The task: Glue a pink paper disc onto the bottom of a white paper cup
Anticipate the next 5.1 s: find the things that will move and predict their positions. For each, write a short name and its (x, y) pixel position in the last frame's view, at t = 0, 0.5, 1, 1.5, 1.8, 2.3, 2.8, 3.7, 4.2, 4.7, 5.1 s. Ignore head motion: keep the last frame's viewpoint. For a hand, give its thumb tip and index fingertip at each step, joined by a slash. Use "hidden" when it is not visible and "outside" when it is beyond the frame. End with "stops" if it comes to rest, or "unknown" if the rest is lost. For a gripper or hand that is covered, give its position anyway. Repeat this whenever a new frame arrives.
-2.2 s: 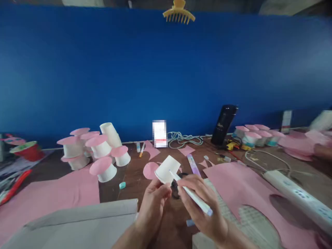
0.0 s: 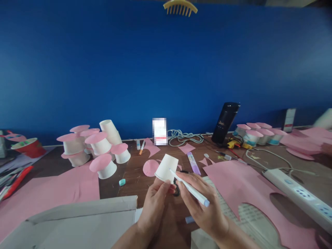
right hand: (183, 188)/(176, 174) (183, 187)/(174, 176) (183, 187)/(175, 177) (181, 188)/(175, 177) (182, 189)/(175, 178) (181, 192)/(175, 180) (179, 194)/(173, 183) (184, 188)/(179, 176) stops

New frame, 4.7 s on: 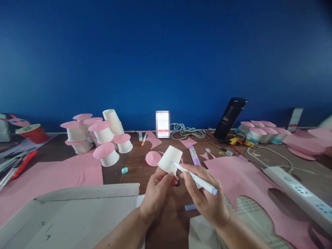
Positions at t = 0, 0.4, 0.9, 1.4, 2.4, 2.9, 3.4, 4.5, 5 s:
white marker with light blue end: (196, 178) (196, 178) (196, 178) (195, 177) (195, 177) (195, 178) (195, 178) (194, 178) (189, 181)
left hand: (173, 172)/(178, 178) (172, 171)/(176, 174) (168, 169)/(172, 169) (167, 168)/(171, 166) (163, 166)/(165, 162) (164, 167)/(168, 162) (164, 167)/(168, 162) (161, 165)/(162, 161) (161, 165)/(162, 158)
right hand: (187, 177)/(182, 166) (187, 176)/(182, 167) (187, 176)/(183, 166) (186, 177)/(182, 166) (186, 175)/(182, 166) (186, 178)/(182, 167) (186, 177)/(182, 167) (185, 177)/(181, 168) (181, 182)/(176, 172)

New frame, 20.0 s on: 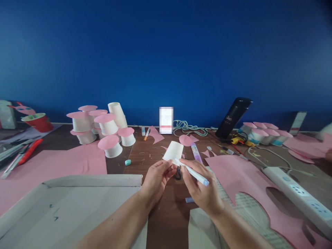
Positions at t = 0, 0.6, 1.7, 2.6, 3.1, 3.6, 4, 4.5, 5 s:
white marker with light blue end: (192, 172) (193, 173) (192, 175) (191, 179) stops

